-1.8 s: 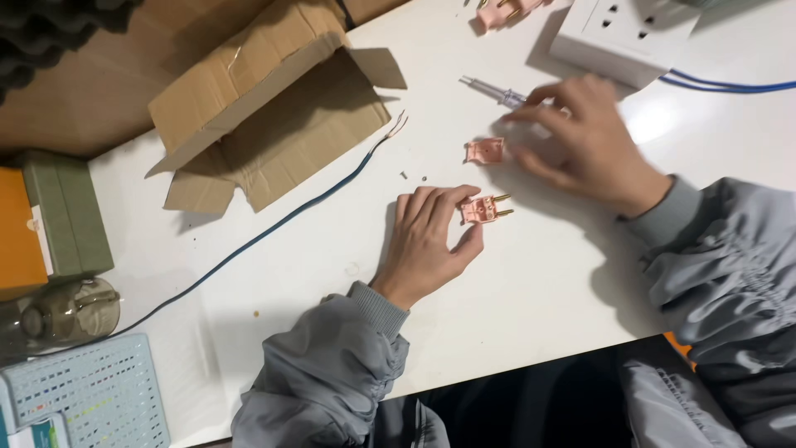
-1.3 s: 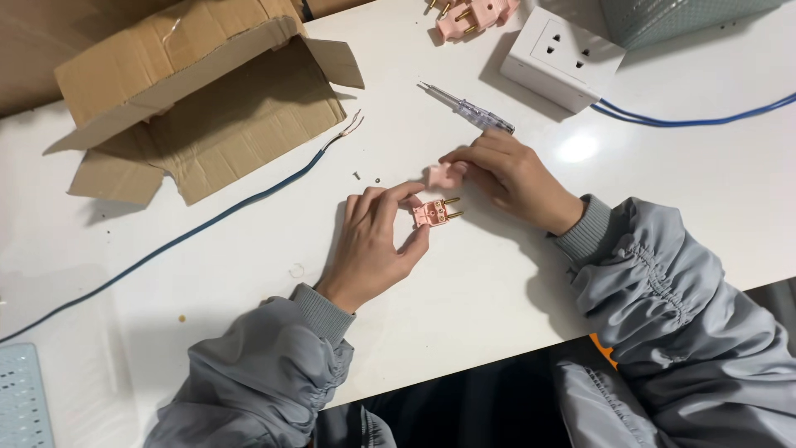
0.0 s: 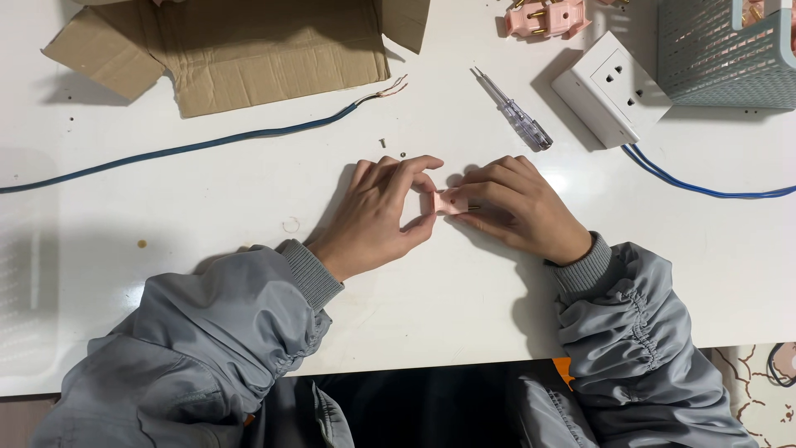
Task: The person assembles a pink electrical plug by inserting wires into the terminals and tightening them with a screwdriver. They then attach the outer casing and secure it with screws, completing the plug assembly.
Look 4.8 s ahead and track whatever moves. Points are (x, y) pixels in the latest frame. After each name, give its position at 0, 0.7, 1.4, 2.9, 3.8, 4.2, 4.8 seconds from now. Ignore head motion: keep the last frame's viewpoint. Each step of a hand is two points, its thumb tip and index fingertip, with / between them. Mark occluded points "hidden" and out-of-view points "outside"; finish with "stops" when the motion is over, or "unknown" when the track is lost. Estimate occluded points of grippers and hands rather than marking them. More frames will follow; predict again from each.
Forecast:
pink plug body with brass prongs: (449, 205) (454, 209) (453, 190) (443, 218) (448, 219) (449, 238) (344, 137)
pink plug cover: (449, 199) (453, 203) (451, 183) (442, 214) (448, 215) (447, 234) (341, 132)
left hand: (430, 217)/(439, 170) (438, 212)/(446, 193) (387, 149)/(385, 139) (442, 201)/(436, 203) (439, 219)/(447, 206) (429, 232)/(434, 232) (333, 145)/(324, 126)
right hand: (453, 215)/(452, 195) (459, 216)/(456, 196) (462, 197)/(459, 187) (453, 218)/(452, 209) (460, 217)/(458, 208) (456, 255)/(453, 215) (388, 143)/(388, 138)

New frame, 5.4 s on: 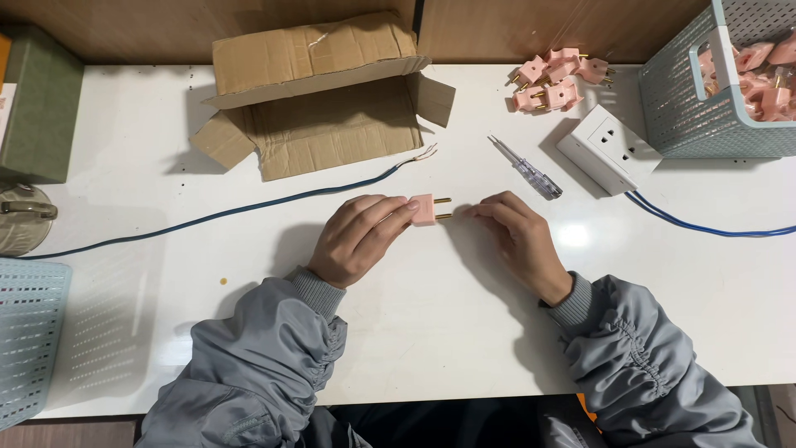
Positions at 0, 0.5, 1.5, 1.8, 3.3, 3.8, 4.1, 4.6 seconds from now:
pink plug body with brass prongs: (423, 210) (433, 203) (455, 225) (456, 223) (416, 193) stops
clear-handled tester screwdriver: (527, 169) (527, 169) (527, 169) (527, 169) (476, 227) stops
left hand: (412, 211)/(416, 206) (433, 223)/(428, 203) (455, 246)/(450, 228) (456, 246)/(450, 225) (417, 208)/(413, 196) stops
right hand: (481, 218)/(469, 213) (479, 220)/(475, 211) (464, 233)/(468, 227) (463, 234)/(469, 230) (490, 230)/(485, 227) (491, 230)/(479, 233) (489, 231)/(481, 232) (482, 233)/(481, 227)

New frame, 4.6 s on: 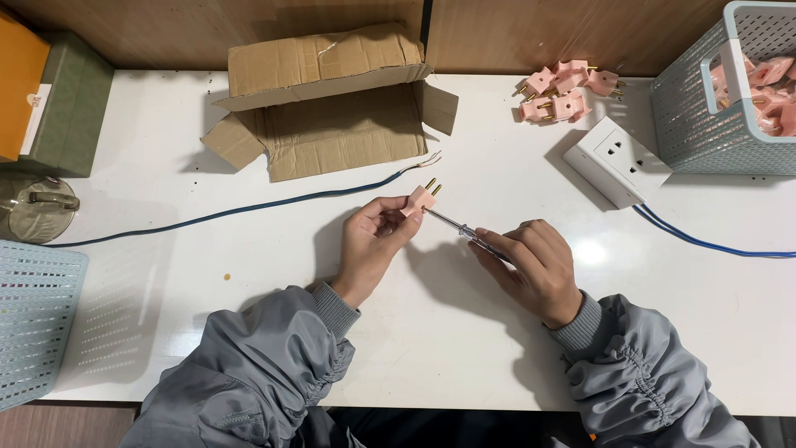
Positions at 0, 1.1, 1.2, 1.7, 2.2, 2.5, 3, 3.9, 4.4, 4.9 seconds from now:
right hand: (481, 239)/(478, 233) (470, 247)/(476, 236) (470, 243)/(476, 233) (473, 248)/(478, 237) (475, 243)/(481, 224) (472, 243)/(481, 233) (470, 242)/(477, 229) (476, 237)/(478, 213) (476, 240)/(485, 219) (477, 249)/(480, 237)

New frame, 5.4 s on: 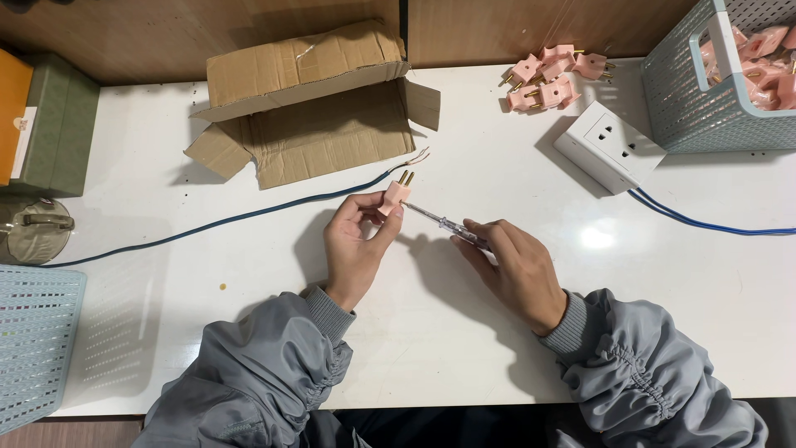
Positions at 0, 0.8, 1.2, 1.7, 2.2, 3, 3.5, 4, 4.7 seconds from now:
pink plug body with brass prongs: (394, 197) (401, 207) (404, 217) (416, 241) (415, 247) (420, 256) (423, 260) (423, 260) (409, 236)
pink plug cover: hidden hidden (401, 216) (412, 241) (412, 248) (418, 257) (421, 260) (421, 261) (407, 236)
clear-handled tester screwdriver: (453, 227) (459, 229) (454, 227) (449, 236) (455, 241) hidden hidden hidden (466, 236)
left hand: (400, 212)/(387, 199) (390, 217)/(389, 217) (393, 218)/(391, 228) (398, 239)/(398, 249) (399, 247)/(397, 256) (405, 260)/(409, 266) (404, 260)/(408, 268) (403, 262)/(409, 270) (394, 239)/(396, 245)
right hand: (463, 239)/(467, 226) (459, 241)/(474, 225) (453, 244)/(465, 216) (459, 243)/(444, 229) (460, 245)/(450, 238) (470, 242)/(446, 236) (464, 244)/(460, 237) (465, 246)/(471, 234) (464, 246)/(473, 227)

